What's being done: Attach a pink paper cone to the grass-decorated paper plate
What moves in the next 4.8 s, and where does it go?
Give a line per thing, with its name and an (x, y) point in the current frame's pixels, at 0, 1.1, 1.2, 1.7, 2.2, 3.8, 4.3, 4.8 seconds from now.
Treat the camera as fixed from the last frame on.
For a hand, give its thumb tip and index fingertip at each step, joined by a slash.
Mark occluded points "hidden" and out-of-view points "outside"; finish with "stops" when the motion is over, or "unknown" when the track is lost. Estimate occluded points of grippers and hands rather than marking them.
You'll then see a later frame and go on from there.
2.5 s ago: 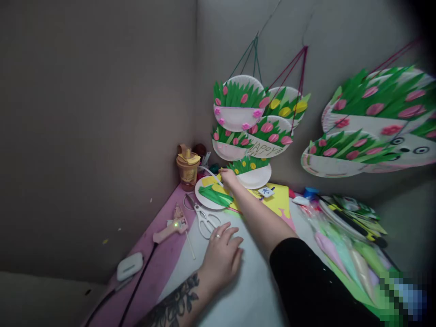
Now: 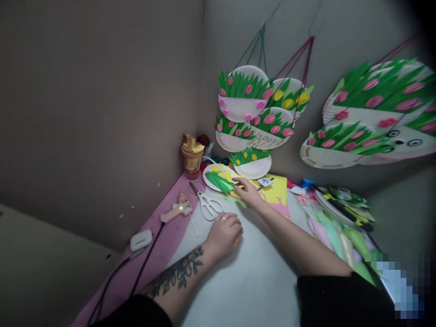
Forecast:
paper plate with green grass and small yellow tulips: (252, 163) (252, 163) (252, 163) (247, 159) (257, 173) (255, 240) (255, 240) (260, 243)
pink cone-shaped piping bag: (319, 233) (319, 233) (319, 233) (319, 233) (319, 233) (319, 233) (326, 230) (337, 225)
left hand: (241, 232)/(242, 232) (159, 235)/(159, 225) (178, 231)/(176, 223) (254, 243)/(256, 244) (249, 235)/(251, 237) unknown
right hand: (236, 187)/(231, 180) (293, 241)/(286, 234) (290, 228)/(284, 223) (265, 158)/(265, 157) (278, 171)/(274, 172) (317, 250)/(308, 247) (312, 218)/(317, 216) (372, 201)/(358, 219)

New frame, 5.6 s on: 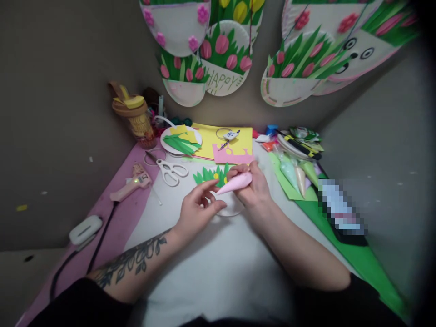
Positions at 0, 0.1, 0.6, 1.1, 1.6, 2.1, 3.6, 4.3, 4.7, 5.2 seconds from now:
pink cone-shaped piping bag: (238, 182) (228, 188) (207, 202) (208, 200) (209, 203) (211, 199) stops
left hand: (225, 201)/(221, 185) (218, 198)/(216, 188) (204, 198)/(208, 194) (211, 203)/(211, 202) (210, 206)/(212, 205) (212, 215)/(214, 212) (215, 213)/(218, 212) (216, 217)/(217, 217) (217, 220)/(219, 220) (215, 213)/(216, 213)
right hand: (256, 151)/(250, 171) (244, 156)/(238, 175) (208, 186)/(206, 203) (211, 187)/(205, 201) (211, 187)/(206, 204) (219, 179)/(209, 199) (221, 176)/(210, 198) (218, 178)/(209, 200) stops

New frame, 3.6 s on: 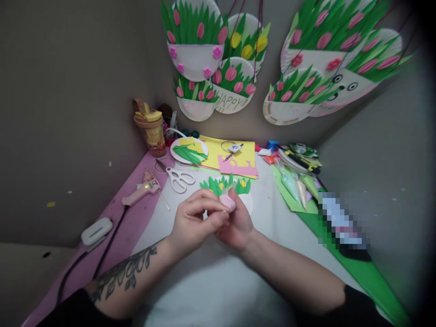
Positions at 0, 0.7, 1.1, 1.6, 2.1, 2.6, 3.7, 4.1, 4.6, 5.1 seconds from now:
pink cone-shaped piping bag: (228, 203) (227, 204) (227, 205) (226, 204) (221, 202) (221, 204) (232, 201) (264, 174) (253, 188) (225, 189)
left hand: (228, 214)/(231, 213) (229, 218)/(231, 218) (231, 221)/(232, 221) (228, 214)/(230, 214) (213, 201)/(214, 191) (213, 202)/(216, 193) (220, 203)/(220, 187) (206, 204)/(214, 196) (212, 197)/(216, 197) (224, 198)/(226, 205)
right hand: (229, 184)/(219, 204) (227, 185)/(219, 206) (227, 186)/(218, 205) (227, 188)/(216, 205) (235, 198)/(219, 195) (231, 199)/(218, 197) (239, 189)/(232, 190) (270, 161)/(277, 161) (270, 156)/(262, 180) (234, 163)/(222, 186)

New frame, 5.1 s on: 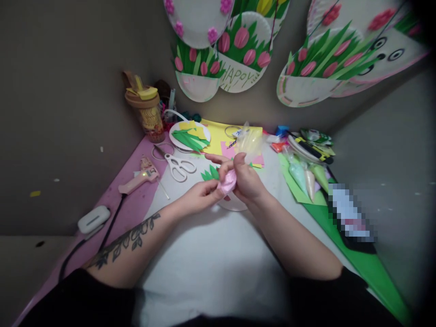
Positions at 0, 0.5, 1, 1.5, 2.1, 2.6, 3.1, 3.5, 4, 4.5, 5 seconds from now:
pink cone-shaped piping bag: (229, 181) (227, 185) (225, 181) (254, 176) (249, 184) (240, 185) (237, 186) stops
left hand: (228, 190)/(229, 196) (228, 193)/(229, 198) (225, 187)/(226, 188) (212, 180)/(214, 179) (228, 210)/(223, 186) (227, 209)/(222, 189) stops
right hand: (241, 151)/(225, 177) (231, 153)/(220, 175) (226, 158)/(214, 165) (270, 152)/(254, 169) (262, 159)/(254, 183) (254, 161)/(245, 184) (249, 163)/(240, 185) (246, 164)/(238, 186) (247, 166)/(237, 186) (243, 165)/(238, 186) (242, 165)/(238, 187)

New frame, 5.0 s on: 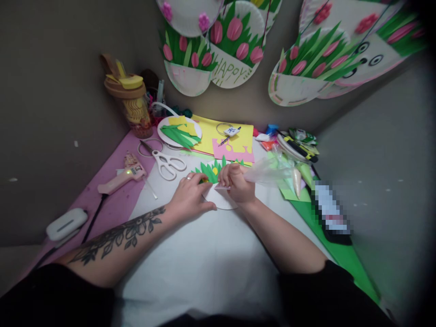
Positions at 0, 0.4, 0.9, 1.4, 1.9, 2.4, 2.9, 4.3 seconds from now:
pink cone-shaped piping bag: (228, 187) (227, 187) (227, 187) (228, 189) (228, 189) (230, 191) (231, 192) (232, 195)
right hand: (233, 163)/(228, 185) (234, 164)/(228, 186) (235, 165)/(229, 186) (233, 166)/(229, 187) (233, 166)/(229, 188) (233, 168)/(230, 190) (233, 168)/(230, 191) (234, 172)/(232, 195)

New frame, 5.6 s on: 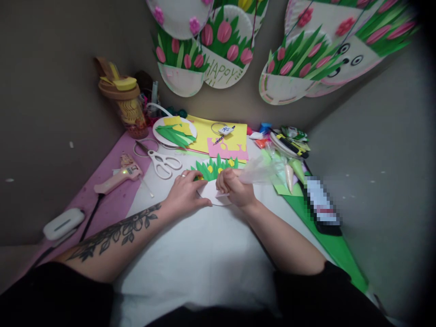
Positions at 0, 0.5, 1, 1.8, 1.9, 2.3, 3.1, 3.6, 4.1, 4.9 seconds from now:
right hand: (225, 169)/(226, 192) (228, 168)/(228, 191) (241, 164)/(237, 189) (242, 154)/(236, 180) stops

